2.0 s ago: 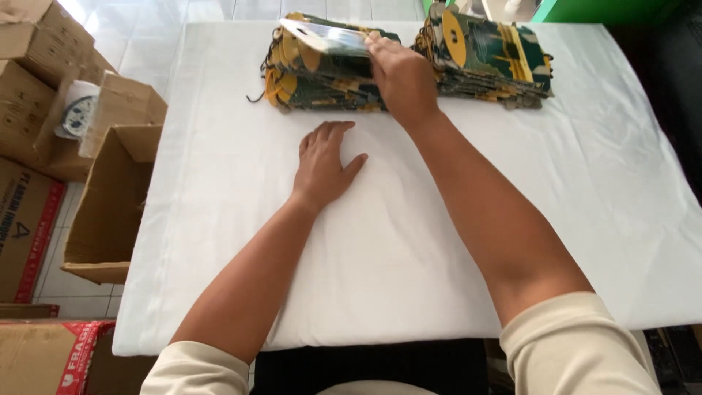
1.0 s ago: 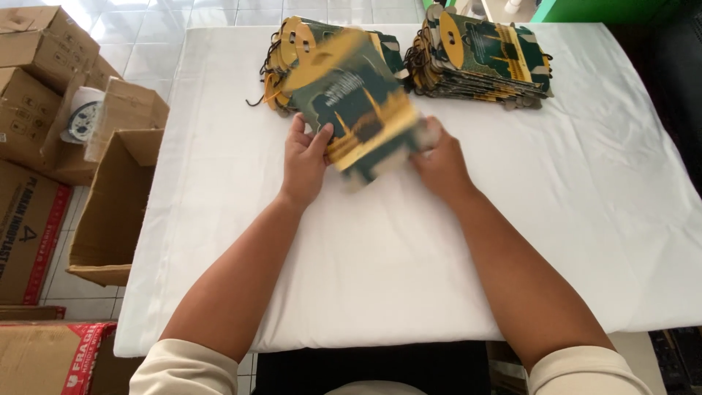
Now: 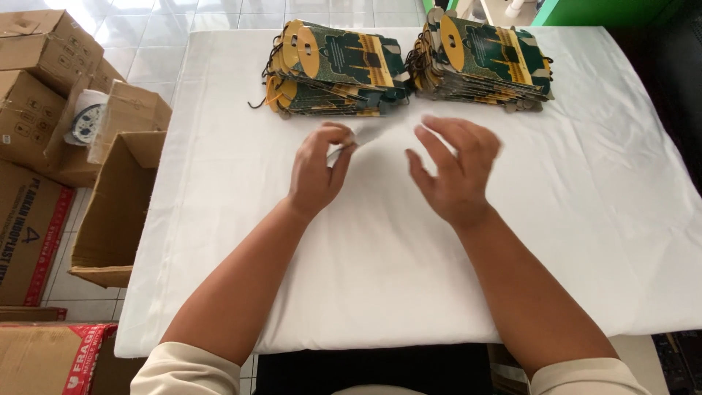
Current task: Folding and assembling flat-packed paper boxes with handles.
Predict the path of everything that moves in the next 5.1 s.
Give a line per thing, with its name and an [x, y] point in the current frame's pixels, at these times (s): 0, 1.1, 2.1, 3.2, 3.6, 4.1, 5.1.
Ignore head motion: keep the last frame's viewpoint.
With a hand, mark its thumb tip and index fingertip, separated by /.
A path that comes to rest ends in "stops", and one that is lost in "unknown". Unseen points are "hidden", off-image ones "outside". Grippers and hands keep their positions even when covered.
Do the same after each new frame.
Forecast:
green and yellow paper gift box: [367, 132] [379, 144] [373, 155] stops
left hand: [357, 145]/[351, 137] [378, 161]/[381, 122] [387, 162]/[375, 152] [379, 198]/[316, 129] [363, 173]/[362, 144] [355, 172]/[357, 154] [349, 163]/[363, 154]
right hand: [400, 150]/[417, 129] [398, 161]/[391, 152] [381, 162]/[395, 122] [408, 160]/[398, 126] [398, 167]/[417, 133] [401, 165]/[395, 148] [414, 150]/[405, 144]

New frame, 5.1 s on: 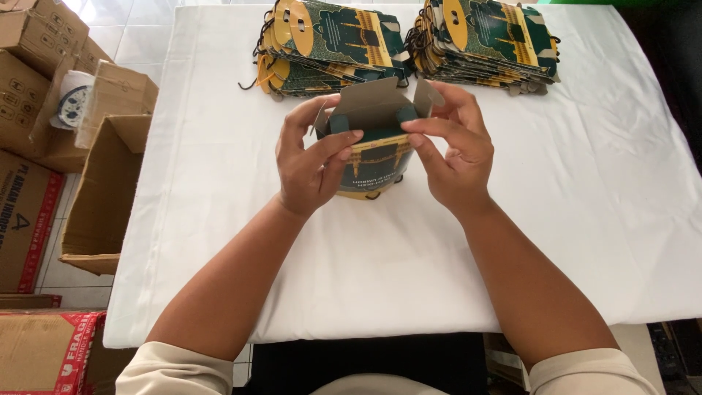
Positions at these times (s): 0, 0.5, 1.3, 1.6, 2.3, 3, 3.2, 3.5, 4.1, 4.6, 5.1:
green and yellow paper gift box: [373, 145] [366, 134] [377, 123] [378, 122] [378, 123] [373, 128] [374, 121] [390, 120] [383, 120] [375, 121] [375, 121]
left hand: [345, 149]/[360, 139] [331, 119]/[350, 101] [373, 159]/[364, 119] [374, 161]/[377, 145] [380, 164]/[383, 148] [362, 159]/[322, 85] [326, 124]/[307, 78] [365, 144]/[364, 123] [385, 166]/[389, 146] [383, 170]/[381, 138] [370, 165]/[376, 143]
right hand: [415, 135]/[405, 128] [379, 171]/[375, 144] [395, 151]/[384, 133] [394, 151]/[390, 133] [383, 155]/[375, 141] [380, 163]/[410, 130] [407, 141]/[420, 118] [420, 121]/[417, 99] [387, 165]/[380, 135] [382, 166]/[387, 152] [377, 168]/[395, 146]

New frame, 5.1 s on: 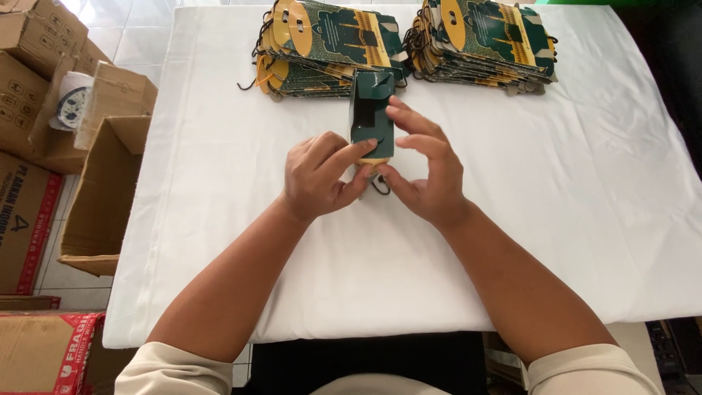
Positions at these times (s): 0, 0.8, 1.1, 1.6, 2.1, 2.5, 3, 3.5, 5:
green and yellow paper gift box: [373, 121] [375, 123] [374, 120] [389, 139] [393, 141] [392, 142] [392, 139] [385, 138] [369, 144]
left hand: [368, 164]/[374, 142] [373, 170]/[364, 158] [374, 157]/[343, 139] [374, 158]/[369, 140] [383, 163]/[355, 162] [383, 163]/[356, 161] [382, 163]/[355, 160] [371, 154]/[348, 152] [376, 150]/[371, 151]
right hand: [376, 167]/[393, 145] [378, 167]/[370, 152] [397, 181]/[390, 145] [383, 146]/[396, 144] [389, 136]/[397, 139] [388, 135]/[400, 144] [392, 143]/[402, 153] [421, 148]/[387, 124] [368, 169]/[379, 128]

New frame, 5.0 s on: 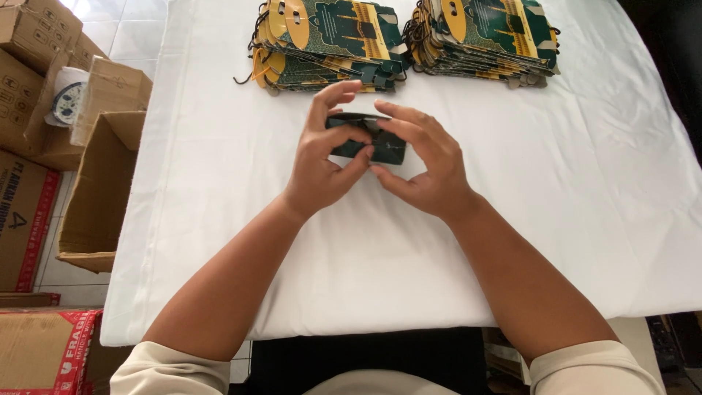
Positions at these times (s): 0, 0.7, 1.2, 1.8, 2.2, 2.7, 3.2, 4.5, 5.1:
green and yellow paper gift box: [367, 138] [362, 136] [365, 119] [365, 118] [377, 119] [380, 140] [388, 153] stops
left hand: [375, 144]/[369, 146] [370, 141]/[364, 144] [352, 136]/[340, 103] [329, 120]/[298, 100] [382, 179]/[352, 98] [393, 188]/[378, 152] [404, 210]/[396, 174] [394, 194]/[370, 156] [399, 198]/[375, 159]
right hand: [366, 164]/[377, 123] [365, 164]/[372, 123] [386, 139]/[396, 115] [388, 145]/[435, 71] [372, 172]/[394, 125] [392, 151]/[404, 89] [425, 130]/[413, 116] [396, 137]/[406, 129] [406, 133]/[403, 130]

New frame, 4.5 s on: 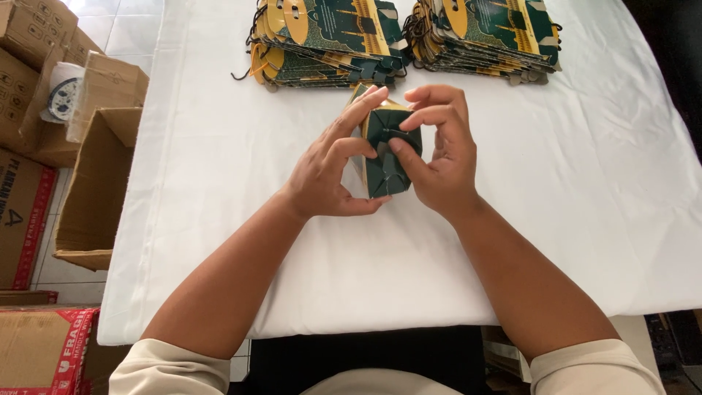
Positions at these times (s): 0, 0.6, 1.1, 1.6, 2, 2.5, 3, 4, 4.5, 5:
green and yellow paper gift box: [386, 147] [387, 149] [368, 121] [381, 124] [380, 131] [381, 132] [379, 129] [374, 127] [381, 130] [387, 142]
left hand: [395, 192]/[370, 154] [399, 197]/[376, 157] [383, 164]/[355, 112] [369, 147]/[350, 104] [361, 156]/[358, 109] [361, 156]/[360, 113] [379, 144]/[353, 105] [396, 169]/[344, 78] [395, 166]/[355, 86] [394, 176]/[370, 109]
right hand: [397, 135]/[407, 127] [407, 130]/[404, 128] [361, 168]/[401, 92] [398, 142]/[415, 78] [396, 150]/[409, 99] [399, 148]/[408, 110] [393, 147]/[421, 94] [405, 133]/[389, 105] [483, 84]/[468, 94] [418, 222]/[395, 121]

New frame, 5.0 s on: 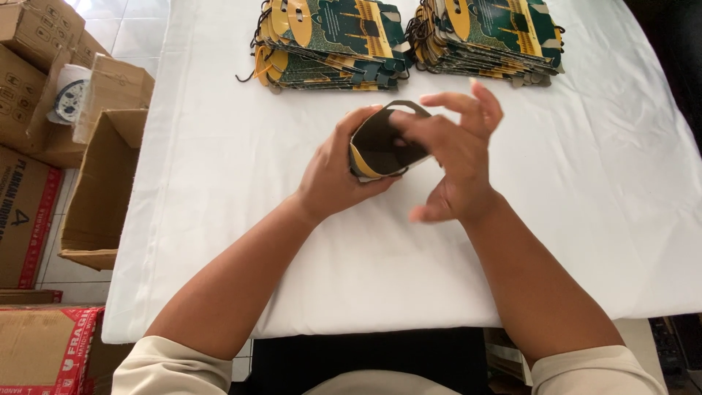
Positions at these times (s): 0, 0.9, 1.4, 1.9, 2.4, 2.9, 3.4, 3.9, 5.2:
green and yellow paper gift box: [388, 143] [372, 134] [373, 135] [372, 140] [369, 137] [369, 128] [387, 134] [374, 140] [381, 123]
left hand: [396, 177]/[372, 110] [367, 141]/[362, 109] [362, 137]/[364, 131] [358, 136]/[338, 127] [361, 121]/[338, 107] [381, 149]/[372, 97] [383, 149]/[381, 117] [339, 122]/[366, 120] [361, 151]/[353, 103]
right hand: [419, 222]/[397, 122] [394, 138]/[399, 105] [394, 133]/[381, 123] [403, 131]/[412, 113] [383, 152]/[416, 110] [367, 170]/[380, 118] [404, 125]/[419, 108] [409, 123]/[383, 119] [438, 98]/[423, 107]

